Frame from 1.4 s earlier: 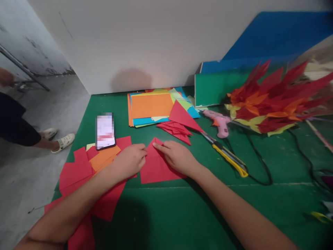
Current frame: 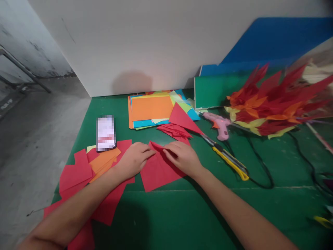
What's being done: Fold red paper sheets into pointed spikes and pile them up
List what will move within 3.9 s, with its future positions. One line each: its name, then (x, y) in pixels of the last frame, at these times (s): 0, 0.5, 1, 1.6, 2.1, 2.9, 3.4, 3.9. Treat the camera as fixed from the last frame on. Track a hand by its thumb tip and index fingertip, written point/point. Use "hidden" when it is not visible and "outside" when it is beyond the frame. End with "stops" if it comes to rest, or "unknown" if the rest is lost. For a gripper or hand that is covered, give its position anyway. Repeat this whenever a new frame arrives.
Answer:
left hand: (148, 154)/(156, 154) (147, 157)/(158, 151) (147, 156)/(157, 150) (148, 157)/(158, 150) (147, 156)/(157, 150) (147, 156)/(156, 150) (147, 156)/(157, 146) (146, 156)/(158, 146)
right hand: (165, 151)/(162, 150) (169, 144)/(167, 145) (169, 150)/(163, 151) (169, 152)/(163, 152) (170, 153)/(162, 152) (169, 152)/(162, 153) (167, 153)/(162, 153) (177, 147)/(167, 148)

